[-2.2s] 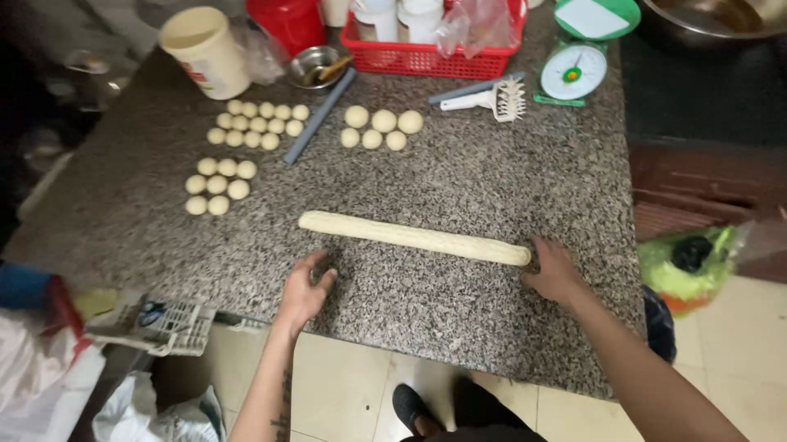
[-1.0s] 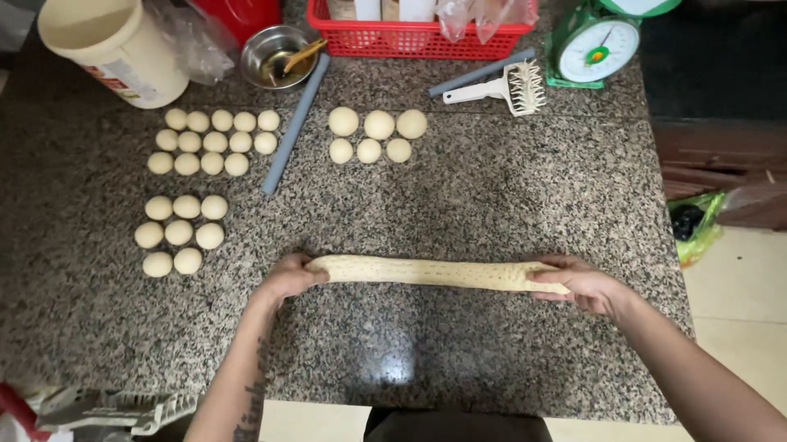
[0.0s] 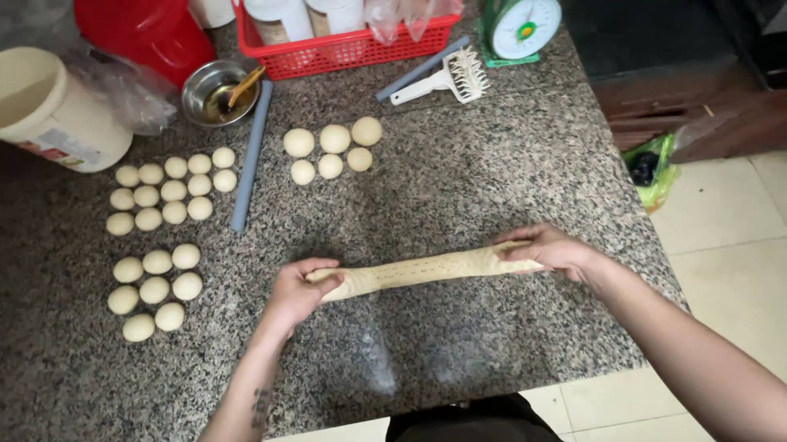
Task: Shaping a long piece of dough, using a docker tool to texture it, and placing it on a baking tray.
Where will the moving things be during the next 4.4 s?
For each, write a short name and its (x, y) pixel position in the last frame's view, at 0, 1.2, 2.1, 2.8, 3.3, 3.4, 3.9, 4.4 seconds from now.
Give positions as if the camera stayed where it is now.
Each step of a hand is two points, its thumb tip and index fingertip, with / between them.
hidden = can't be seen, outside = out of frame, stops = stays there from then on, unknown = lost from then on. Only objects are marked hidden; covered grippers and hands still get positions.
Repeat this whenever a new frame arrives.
long docked dough log: (424, 270) outside outside outside outside outside outside outside
left hand: (340, 280)/(335, 261) outside outside outside outside outside outside outside
right hand: (496, 258)/(493, 239) outside outside outside outside outside outside outside

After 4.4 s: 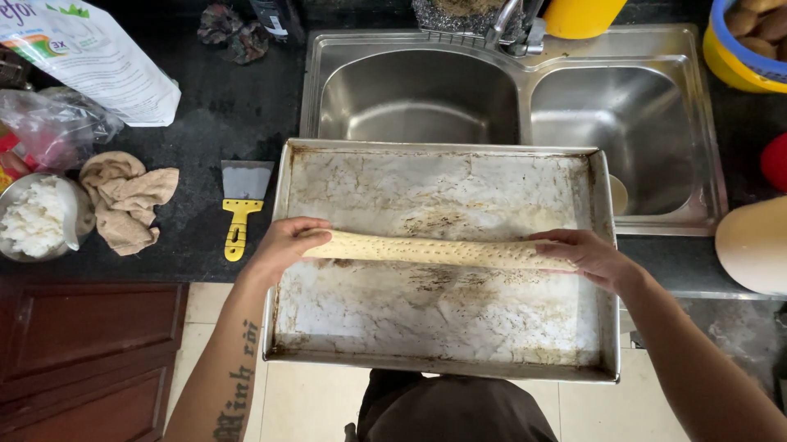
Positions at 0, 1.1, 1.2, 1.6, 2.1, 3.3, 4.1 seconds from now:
long docked dough log: (435, 252) (453, 265) (455, 265) (469, 265) (435, 258) (449, 220) (436, 213)
left hand: (330, 237)/(326, 222) (343, 246)/(342, 233) (342, 244)/(342, 231) (348, 250)/(348, 235) (315, 260)/(312, 230) (535, 233)/(541, 203) (534, 218)/(535, 192)
right hand: (538, 249)/(535, 237) (568, 280)/(575, 271) (578, 275)/(582, 267) (481, 251)/(484, 230) (342, 276)/(340, 234) (559, 239)/(558, 199) (555, 217)/(552, 183)

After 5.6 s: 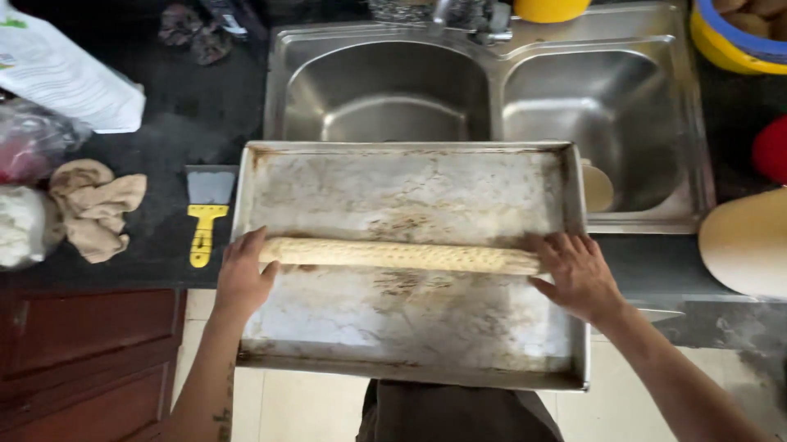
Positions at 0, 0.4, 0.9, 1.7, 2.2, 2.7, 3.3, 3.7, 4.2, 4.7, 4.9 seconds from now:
long docked dough log: (400, 255) (415, 268) (397, 276) (428, 289) (419, 283) (419, 283) (433, 292) (439, 303) (456, 314) (457, 305) (453, 305)
left hand: (275, 265)/(264, 229) (301, 269)/(293, 238) (296, 267)/(292, 250) (311, 267)/(312, 249) (303, 274)/(304, 254) (296, 267)/(300, 247) (293, 278)/(298, 258) (301, 281)/(304, 262) (317, 300)/(329, 260) (318, 296)/(329, 268) (308, 298)/(321, 269)
right hand: (532, 284)/(534, 247) (533, 306)/(528, 268) (481, 286)/(495, 272) (543, 301)/(547, 288) (528, 291)/(533, 277) (533, 305)/(539, 289) (455, 310)/(457, 284) (338, 308)/(342, 273) (339, 304)/(341, 266) (340, 307)/(341, 266) (353, 310)/(358, 269)

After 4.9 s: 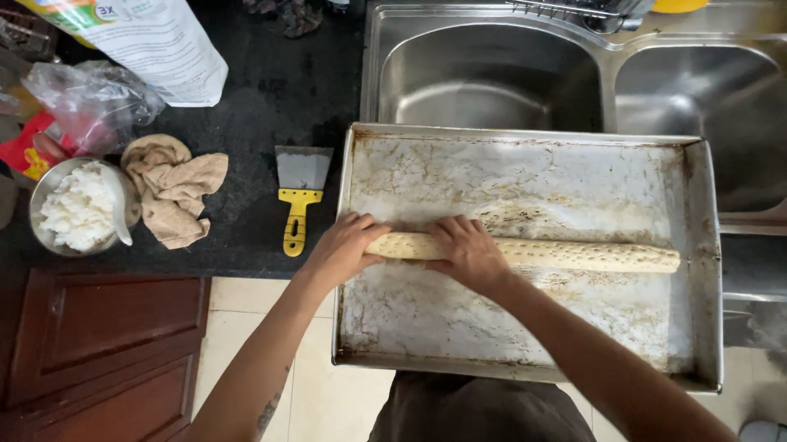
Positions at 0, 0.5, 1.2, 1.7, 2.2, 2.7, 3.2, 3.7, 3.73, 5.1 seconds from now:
long docked dough log: (521, 253) (519, 246) (487, 221) (486, 221) (477, 224) (482, 225) (492, 227) (489, 241) (489, 241) (528, 281)
left hand: (378, 263)/(388, 231) (384, 261)/(393, 227) (594, 235)/(600, 203) (590, 231)/(591, 205) (597, 229)/(590, 213) (604, 231)/(603, 214) (495, 238)/(502, 190) (340, 264)/(350, 223) (343, 266)/(354, 224) (392, 255)/(391, 237)
right hand: (427, 269)/(426, 228) (593, 270)/(599, 230) (619, 237)/(618, 201) (632, 237)/(630, 197) (626, 230)/(629, 201) (638, 237)/(638, 203) (644, 241)/(644, 200) (605, 259)/(613, 207) (592, 261)/(600, 209) (418, 279)/(425, 240)

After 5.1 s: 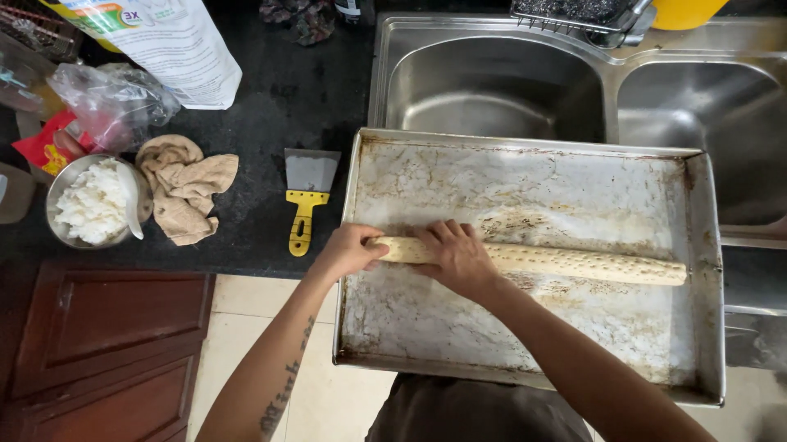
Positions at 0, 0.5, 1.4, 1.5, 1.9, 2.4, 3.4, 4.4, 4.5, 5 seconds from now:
long docked dough log: (525, 258) (542, 256) (533, 245) (533, 244) (528, 254) (521, 261) (561, 276) (598, 285) (594, 286) (630, 269)
left hand: (385, 254)/(382, 236) (388, 269)/(394, 233) (401, 281)/(407, 236) (396, 278)/(403, 239) (366, 284)/(367, 248) (381, 281)/(379, 250) (385, 287)/(390, 243) (381, 279)/(389, 251) (376, 279)/(386, 244) (401, 272)/(404, 226)
right hand: (416, 273)/(416, 233) (413, 269)/(412, 232) (457, 269)/(457, 229) (468, 268)/(466, 226) (505, 269)/(512, 222) (410, 286)/(405, 243) (412, 280)/(407, 241) (591, 274)/(597, 226) (613, 272)/(621, 216) (649, 269)/(659, 215)

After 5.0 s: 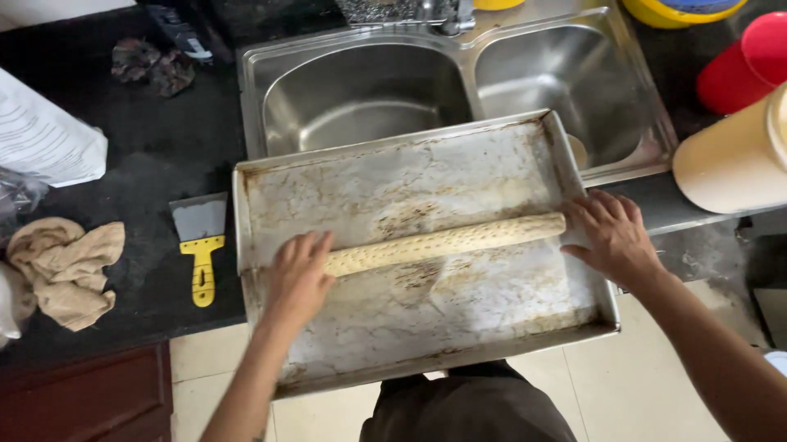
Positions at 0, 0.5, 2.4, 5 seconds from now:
long docked dough log: (427, 246) (427, 246) outside outside
rectangular metal baking tray: (418, 249) (418, 249) outside outside
left hand: (333, 276)/(330, 232) (330, 284)/(323, 250) (420, 296)/(402, 310) unknown
right hand: (565, 255)/(565, 203) (496, 258)/(504, 229) outside outside

